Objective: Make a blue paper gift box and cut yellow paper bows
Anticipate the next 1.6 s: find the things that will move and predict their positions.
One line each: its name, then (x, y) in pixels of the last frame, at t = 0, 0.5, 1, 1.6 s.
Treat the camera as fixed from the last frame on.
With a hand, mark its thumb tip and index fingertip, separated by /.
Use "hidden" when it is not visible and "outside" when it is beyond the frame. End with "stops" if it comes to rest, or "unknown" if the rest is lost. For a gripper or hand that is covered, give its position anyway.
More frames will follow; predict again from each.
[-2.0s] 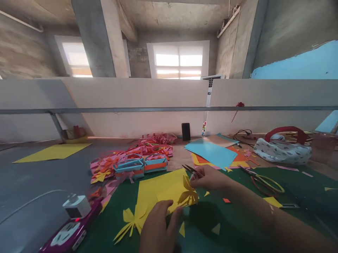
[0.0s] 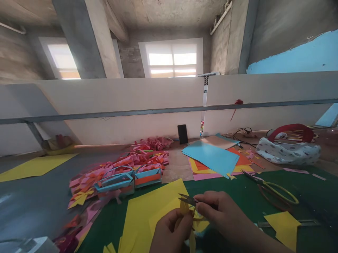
yellow paper bow cutout: (189, 216) (189, 217) (184, 210) (189, 217)
small thread snips: (189, 200) (199, 180) (192, 196) (217, 177)
left hand: (192, 211)/(194, 217) (192, 210)/(193, 221) (185, 207)/(184, 207) (192, 215)/(191, 212)
right hand: (196, 204)/(195, 217) (202, 184)/(199, 196) (197, 195)/(196, 198) (216, 193)/(215, 194)

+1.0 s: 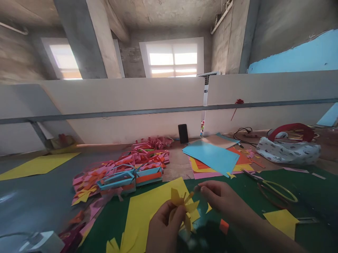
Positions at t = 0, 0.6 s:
yellow paper bow cutout: (184, 207) (189, 214)
small thread snips: (192, 193) (216, 176)
left hand: (186, 204)/(184, 204) (192, 212)/(191, 208)
right hand: (197, 192)/(196, 196) (216, 190)/(215, 192)

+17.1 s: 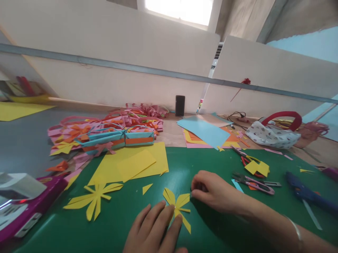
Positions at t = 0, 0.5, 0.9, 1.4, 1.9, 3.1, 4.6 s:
yellow paper bow cutout: hidden (177, 209) (176, 209) (175, 209) (177, 170) (173, 174) (177, 179)
right hand: (196, 193)/(195, 197) (189, 195)/(186, 199) (186, 203)/(187, 208) (189, 204)/(189, 207) (187, 177)/(189, 172) (179, 181)/(182, 181) (186, 183)/(187, 182)

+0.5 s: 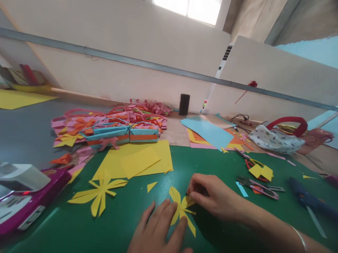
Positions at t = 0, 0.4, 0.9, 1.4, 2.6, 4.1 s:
yellow paper bow cutout: (182, 209) (181, 209) (181, 209) (185, 170) (180, 173) (184, 179)
right hand: (195, 195)/(192, 199) (192, 203)/(193, 209) (195, 205)/(195, 208) (195, 177)/(197, 173) (187, 180)/(189, 181) (192, 183)/(194, 182)

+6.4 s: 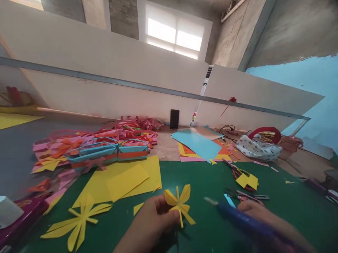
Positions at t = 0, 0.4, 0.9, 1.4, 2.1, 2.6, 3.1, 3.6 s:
dark blue glue gun: (248, 225) (218, 225) (218, 226) hidden hidden (227, 200) stops
left hand: (189, 213)/(192, 207) (191, 215)/(193, 207) (193, 212)/(194, 206) (188, 215)/(191, 205) (193, 220)/(199, 206) (192, 223)/(195, 212) (192, 225)/(197, 215) (192, 226)/(194, 215)
right hand: (238, 220)/(237, 227) (219, 213)/(215, 221) (217, 223)/(215, 223) unknown

